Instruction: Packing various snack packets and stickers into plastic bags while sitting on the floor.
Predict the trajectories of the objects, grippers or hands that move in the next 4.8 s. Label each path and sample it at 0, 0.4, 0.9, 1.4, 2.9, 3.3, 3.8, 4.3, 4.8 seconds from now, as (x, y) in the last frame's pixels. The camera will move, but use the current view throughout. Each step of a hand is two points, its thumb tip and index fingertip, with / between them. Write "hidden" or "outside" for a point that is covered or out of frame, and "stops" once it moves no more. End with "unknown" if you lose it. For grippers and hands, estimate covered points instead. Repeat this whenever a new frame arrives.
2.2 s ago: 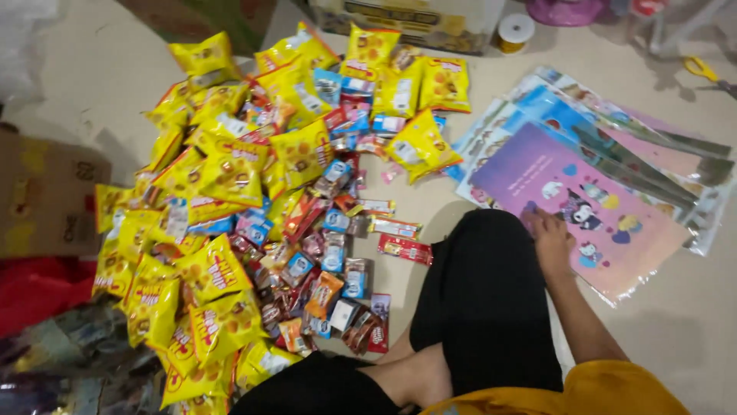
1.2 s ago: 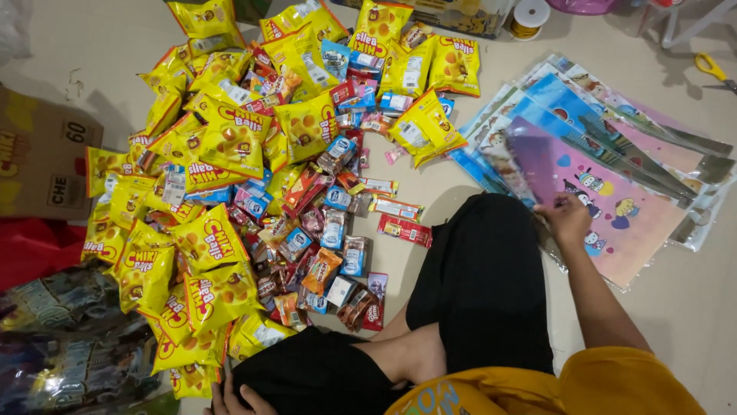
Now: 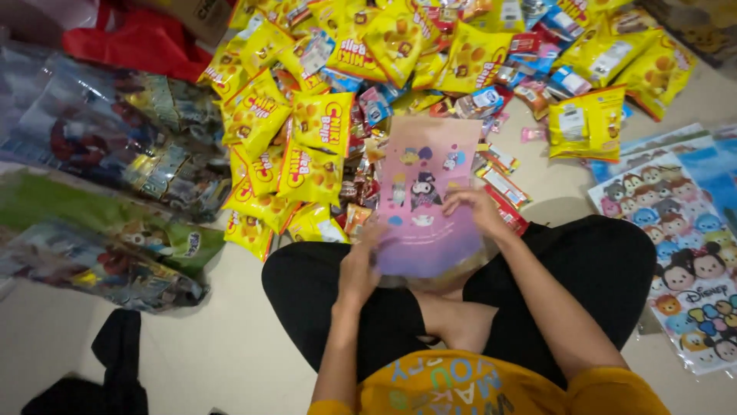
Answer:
pink and purple cartoon plastic bag: (428, 196) (435, 180) (452, 193) (453, 188) (440, 149) (438, 150) (454, 147) (471, 151) (461, 153)
small blue and white snack packet: hidden hidden (387, 170) (387, 170) hidden (350, 147) (443, 185) (441, 194) (438, 195)
left hand: (380, 261)/(387, 225) (408, 232)/(408, 230) (428, 246)/(417, 234) (429, 236)/(424, 235) (390, 183)/(382, 159) (371, 159)/(342, 148) (435, 203)/(447, 175) (431, 180)/(442, 164) (394, 210)/(388, 191)
right hand: (455, 215)/(443, 207) (474, 236)/(473, 228) (471, 243)/(482, 238) (474, 234)/(484, 229) (455, 205)/(446, 168) (457, 208)/(446, 167) (457, 217)/(455, 174) (463, 209)/(466, 169) (458, 213)/(460, 171)

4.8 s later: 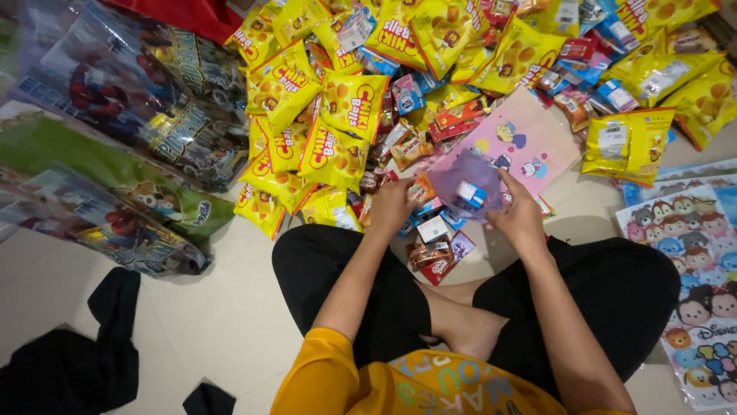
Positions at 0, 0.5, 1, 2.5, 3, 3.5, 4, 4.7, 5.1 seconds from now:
pink and purple cartoon plastic bag: (504, 154) (512, 152) (522, 153) (502, 149) (505, 147) (504, 147) (502, 149) (515, 145) (525, 148)
yellow Chiki Balls packet: (334, 156) (334, 156) (334, 156) (334, 156) (299, 134) stops
small orange snack packet: (421, 190) (445, 163) hidden (464, 198) (463, 192) (463, 195) (462, 195) (461, 198) (466, 203)
small pink candy: hidden hidden hidden hidden (351, 157) hidden hidden hidden (464, 165)
left hand: (418, 203)/(414, 183) (446, 177)/(452, 149) (458, 183)/(463, 191) (371, 175)/(375, 154) (357, 158)/(353, 157) (360, 171)/(367, 165) (361, 180)/(363, 182) (433, 185)/(432, 192) (486, 174)/(489, 151)

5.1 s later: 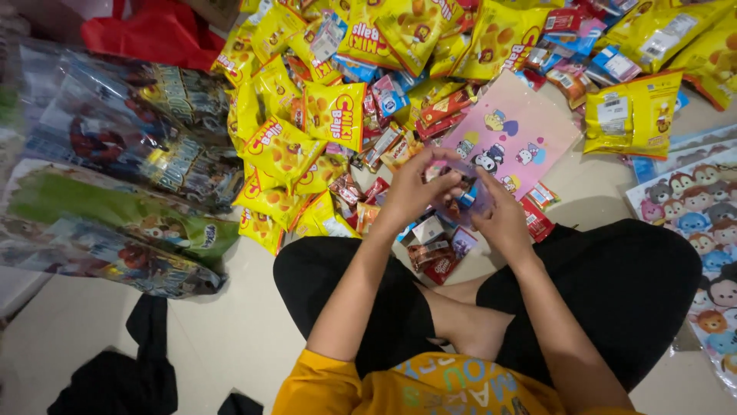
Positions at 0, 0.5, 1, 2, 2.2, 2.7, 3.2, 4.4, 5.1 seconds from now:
pink and purple cartoon plastic bag: (507, 143) (509, 146) (503, 147) (492, 148) (486, 150) (480, 153) (495, 149) (493, 142) (495, 143)
small blue and white snack packet: (466, 198) (463, 193) (459, 193) (459, 191) (457, 191) (452, 192) (459, 194) hidden hidden
dark red snack packet: hidden hidden hidden (346, 186) (343, 185) (346, 188) (440, 179) (445, 185) (447, 188)
left hand: (460, 180)/(461, 156) (441, 162)/(446, 136) (446, 177)/(431, 167) (359, 199)/(364, 193) (361, 206)/(366, 200) (372, 205)/(369, 202) (443, 181)/(446, 168) (381, 150)/(374, 131) (388, 147)/(387, 122)

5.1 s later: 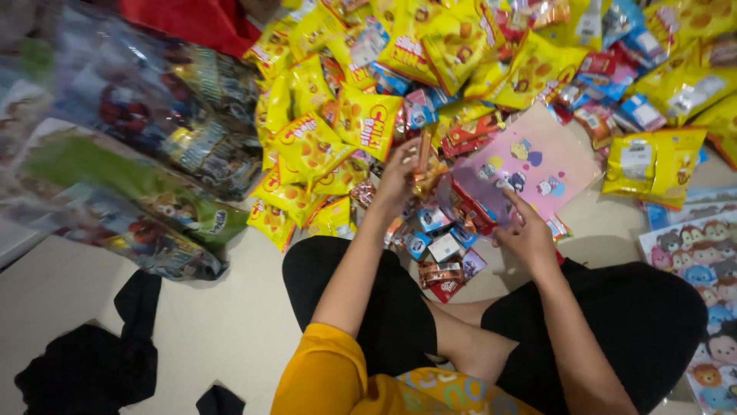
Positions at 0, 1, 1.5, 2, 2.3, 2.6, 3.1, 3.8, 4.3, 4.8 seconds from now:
pink and purple cartoon plastic bag: (525, 171) (529, 178) (526, 181) (530, 177) (535, 176) (532, 175) (541, 171) (544, 173) (535, 172) (509, 179)
dark red snack packet: (470, 207) (478, 216) (479, 220) (477, 214) (478, 217) (477, 210) (485, 218) hidden hidden hidden
red and orange wafer packet: (424, 156) (450, 184) (446, 186) (438, 180) (444, 178) (437, 170) (476, 175) (492, 204) (484, 208) (472, 196)
left hand: (416, 159)/(419, 135) (458, 179)/(438, 131) (469, 224)/(436, 134) (462, 216)/(410, 130) (459, 208)/(408, 136) (468, 197)/(443, 138) (483, 195)/(498, 160) (488, 187)/(489, 193) (467, 193)/(478, 191) (301, 153)/(282, 158)

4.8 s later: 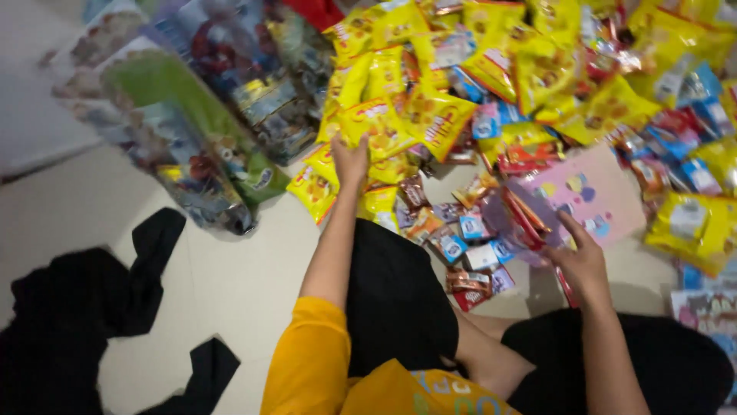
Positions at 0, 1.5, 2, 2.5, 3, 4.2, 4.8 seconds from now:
pink and purple cartoon plastic bag: (567, 205) (594, 208) (593, 203) (590, 209) (547, 208) (492, 164) (367, 107)
yellow Chiki Balls packet: (374, 129) (549, 206) (536, 222) (532, 203) (574, 175) hidden hidden
left hand: (365, 134)/(342, 134) (539, 220)/(548, 190) (507, 226)/(520, 189) (492, 190)/(487, 186) (516, 144)/(522, 141) (464, 165)/(458, 142) (297, 165)/(294, 151)
right hand: (546, 251)/(559, 213) (544, 258)/(556, 235) (548, 267)/(565, 212) (530, 250)/(551, 232) (592, 241)/(627, 169) (517, 190)/(521, 191) (514, 218)/(531, 201)

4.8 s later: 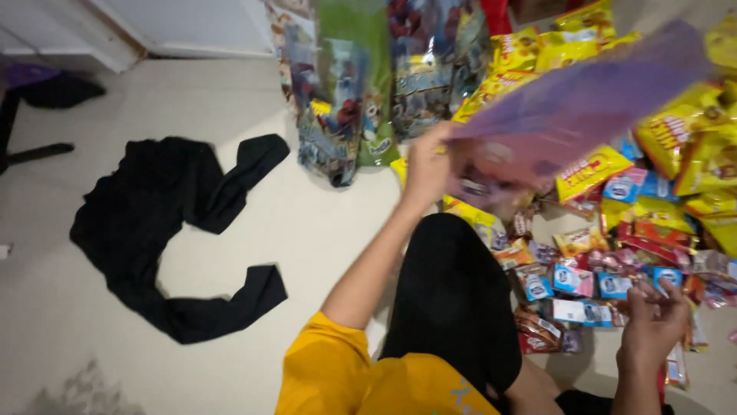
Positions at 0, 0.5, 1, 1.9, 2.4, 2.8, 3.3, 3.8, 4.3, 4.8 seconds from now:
pink and purple cartoon plastic bag: (558, 121) (357, 136) (360, 125) stops
Disney Tsum Tsum plastic bag: outside outside outside outside outside outside (617, 279) (648, 286) (682, 311) (630, 318)
left hand: (464, 147)/(470, 133) (323, 143)/(304, 142) (388, 212)/(379, 199) unknown
right hand: (635, 288)/(663, 280) (613, 302)/(639, 292) (615, 328)/(634, 319) outside outside outside (635, 315)/(625, 301) (601, 323)/(611, 329) (675, 366)/(690, 372) (608, 368)/(618, 358)

